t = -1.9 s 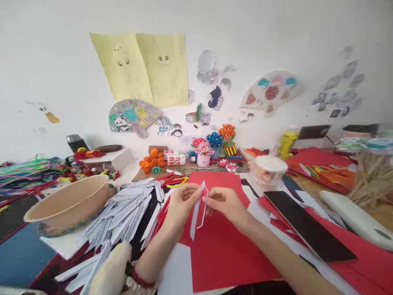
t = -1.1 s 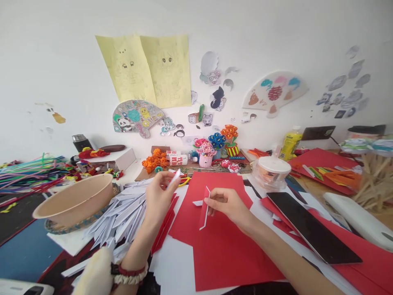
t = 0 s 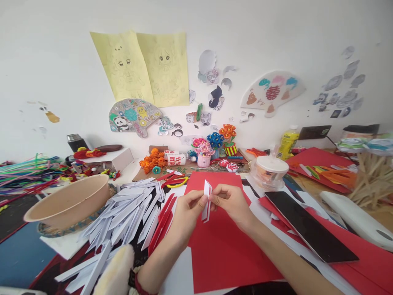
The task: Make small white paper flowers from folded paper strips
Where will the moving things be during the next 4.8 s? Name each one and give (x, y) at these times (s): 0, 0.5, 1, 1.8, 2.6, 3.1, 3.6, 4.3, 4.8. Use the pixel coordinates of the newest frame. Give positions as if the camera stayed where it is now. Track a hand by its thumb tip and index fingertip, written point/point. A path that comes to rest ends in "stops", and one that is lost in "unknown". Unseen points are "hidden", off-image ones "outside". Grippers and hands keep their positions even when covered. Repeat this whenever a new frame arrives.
left hand: (211, 194)/(218, 205) (212, 198)/(216, 197) (167, 198)/(167, 201) (200, 194)/(194, 186) (204, 192)/(204, 196) (206, 194)/(204, 199) (205, 196)/(206, 198) stops

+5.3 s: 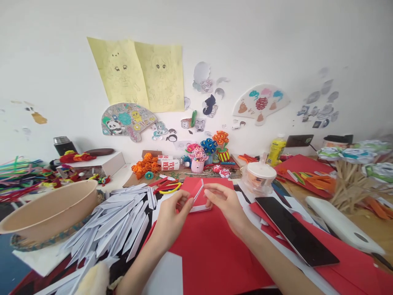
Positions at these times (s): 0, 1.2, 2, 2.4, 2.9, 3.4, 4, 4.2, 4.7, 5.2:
red and white folded strip stack: (196, 193) (199, 196) (198, 195) (198, 194) (198, 195) (185, 189) (198, 193) (198, 193) (196, 191) (195, 192)
white folded paper strip: hidden hidden hidden hidden hidden (205, 189) (220, 178) (221, 178) (221, 178) (216, 182)
left hand: (195, 199)/(194, 204) (199, 203)/(200, 209) (198, 203)/(196, 211) (198, 203)/(196, 210) (198, 203)/(197, 212) (190, 196)/(188, 203) (199, 202)/(196, 209) (199, 202)/(196, 210) (192, 198)/(191, 203) (190, 195)/(189, 204)
right hand: (206, 191)/(203, 189) (201, 198)/(204, 204) (204, 194)/(204, 195) (202, 196)/(205, 199) (203, 194)/(205, 197) (213, 186)/(214, 189) (228, 179)/(228, 185) (227, 179)/(228, 184) (228, 178)/(230, 183) (222, 181)/(223, 185)

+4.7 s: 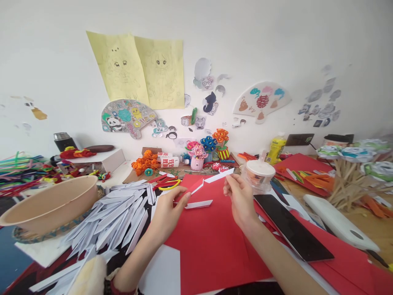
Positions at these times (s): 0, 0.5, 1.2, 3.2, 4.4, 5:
red and white folded strip stack: (195, 188) (193, 188) (200, 192) (203, 197) (200, 204) (197, 200)
white folded paper strip: (219, 175) (215, 179) (204, 186) hidden hidden hidden
left hand: (190, 194)/(190, 199) (189, 191)/(188, 200) (194, 193)/(194, 202) (201, 191)/(206, 182) (200, 204)/(198, 209) (199, 195)/(197, 198)
right hand: (226, 175)/(229, 180) (220, 178)/(221, 181) (212, 182)/(214, 188) (195, 201)/(204, 207) (196, 210)/(210, 213) (195, 203)/(204, 215)

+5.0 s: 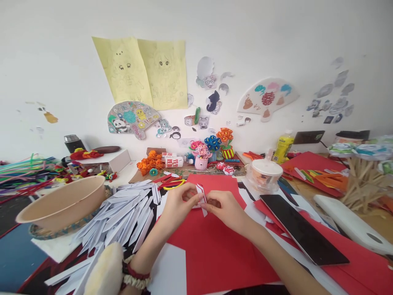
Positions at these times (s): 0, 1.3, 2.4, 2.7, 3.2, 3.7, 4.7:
left hand: (204, 195)/(201, 198) (191, 183)/(188, 177) (204, 190)/(201, 190) (204, 191)/(203, 196) (203, 191)/(199, 198) (197, 190)/(199, 187) (210, 205)/(206, 179)
right hand: (200, 203)/(209, 214) (208, 203)/(197, 188) (205, 205)/(203, 213) (203, 205)/(201, 211) (200, 202)/(201, 207) (201, 203)/(202, 207) (204, 197)/(205, 201)

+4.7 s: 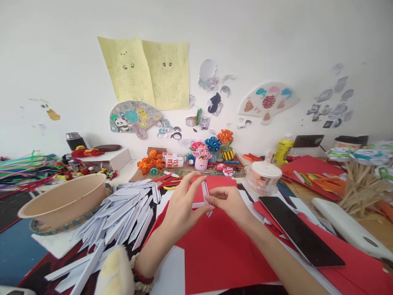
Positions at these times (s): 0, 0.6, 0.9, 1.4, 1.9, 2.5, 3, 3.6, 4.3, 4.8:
red and white folded strip stack: (206, 197) (207, 203) (207, 203) (206, 203) (201, 195) (202, 198) (202, 203) (202, 202) (191, 191) (187, 193)
white folded strip stack: (198, 205) (198, 205) (198, 205) (198, 205) (198, 205) (198, 205) (198, 205) (198, 205) (203, 205) (210, 198)
left hand: (210, 204)/(206, 179) (207, 211)/(213, 184) (207, 209)/(213, 183) (206, 208)/(213, 183) (206, 194)/(200, 184) (205, 192)/(202, 198) (201, 189)/(197, 199) (200, 188)/(198, 197) (193, 190)/(193, 195) (185, 194)/(184, 196)
right hand: (204, 197)/(204, 201) (203, 199)/(203, 199) (203, 198)/(203, 199) (203, 199)/(203, 199) (204, 198)/(203, 204) (203, 199)/(203, 206) (200, 208)/(205, 213) (201, 210)/(204, 212) (209, 206)/(207, 207) (215, 200)/(213, 198)

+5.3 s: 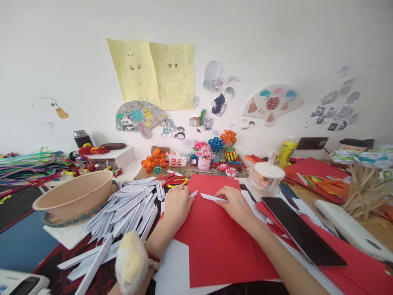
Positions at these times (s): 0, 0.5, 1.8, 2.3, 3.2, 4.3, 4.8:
red and white folded strip stack: (192, 195) (192, 195) (203, 198) (190, 192) (195, 197) (192, 200) (192, 200)
white folded strip stack: (214, 198) (212, 197) (209, 191) (212, 198) (211, 202) (209, 203) (206, 204)
left hand: (192, 198)/(190, 199) (189, 198)/(188, 198) (212, 197)/(213, 202) (190, 197)/(191, 196) (195, 198)/(195, 201) (166, 181)/(168, 183) (204, 193)/(204, 196)
right hand: (217, 200)/(215, 200) (215, 198)/(213, 192) (208, 192)/(206, 191) (216, 197)/(212, 196) (217, 203)/(210, 202) (211, 196)/(206, 197) (214, 187)/(207, 193)

